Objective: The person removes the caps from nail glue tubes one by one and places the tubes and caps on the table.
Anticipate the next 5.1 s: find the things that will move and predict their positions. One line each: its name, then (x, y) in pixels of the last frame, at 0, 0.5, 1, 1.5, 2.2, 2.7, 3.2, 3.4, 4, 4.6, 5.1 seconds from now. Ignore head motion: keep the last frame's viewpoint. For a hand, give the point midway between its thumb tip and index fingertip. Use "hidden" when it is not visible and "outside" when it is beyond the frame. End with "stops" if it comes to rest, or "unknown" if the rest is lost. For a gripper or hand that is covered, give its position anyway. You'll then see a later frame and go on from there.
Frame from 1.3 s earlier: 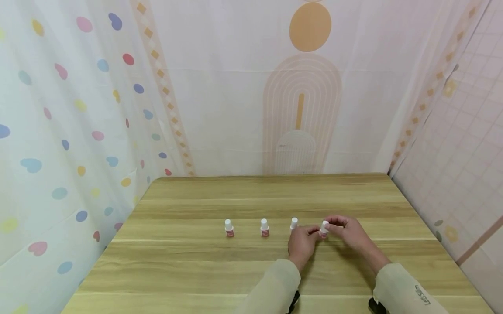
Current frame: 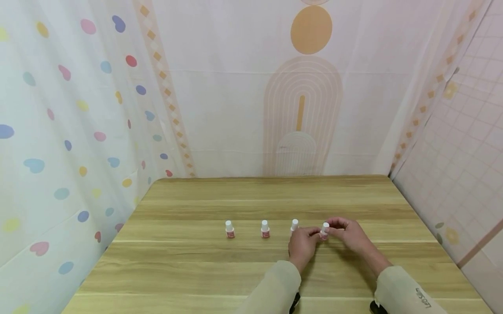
white glue cap with brush applicator: (325, 227) (326, 226) (326, 227) (326, 226) (326, 227) (326, 226) (326, 227) (327, 225) (331, 219) (336, 220) (339, 220)
right hand: (311, 225) (312, 223) (312, 224) (311, 225) (311, 224) (312, 223) (311, 225) (313, 222) (316, 215) (322, 216) (326, 216)

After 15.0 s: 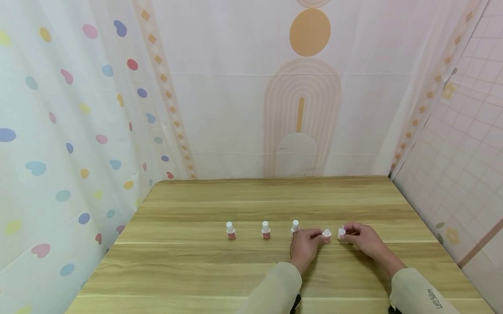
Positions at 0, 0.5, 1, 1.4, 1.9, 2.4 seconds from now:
left hand: (316, 235) (316, 235) (317, 235) (315, 234) (310, 235) (281, 225)
right hand: (328, 234) (328, 237) (327, 236) (332, 233) (345, 226) (334, 207)

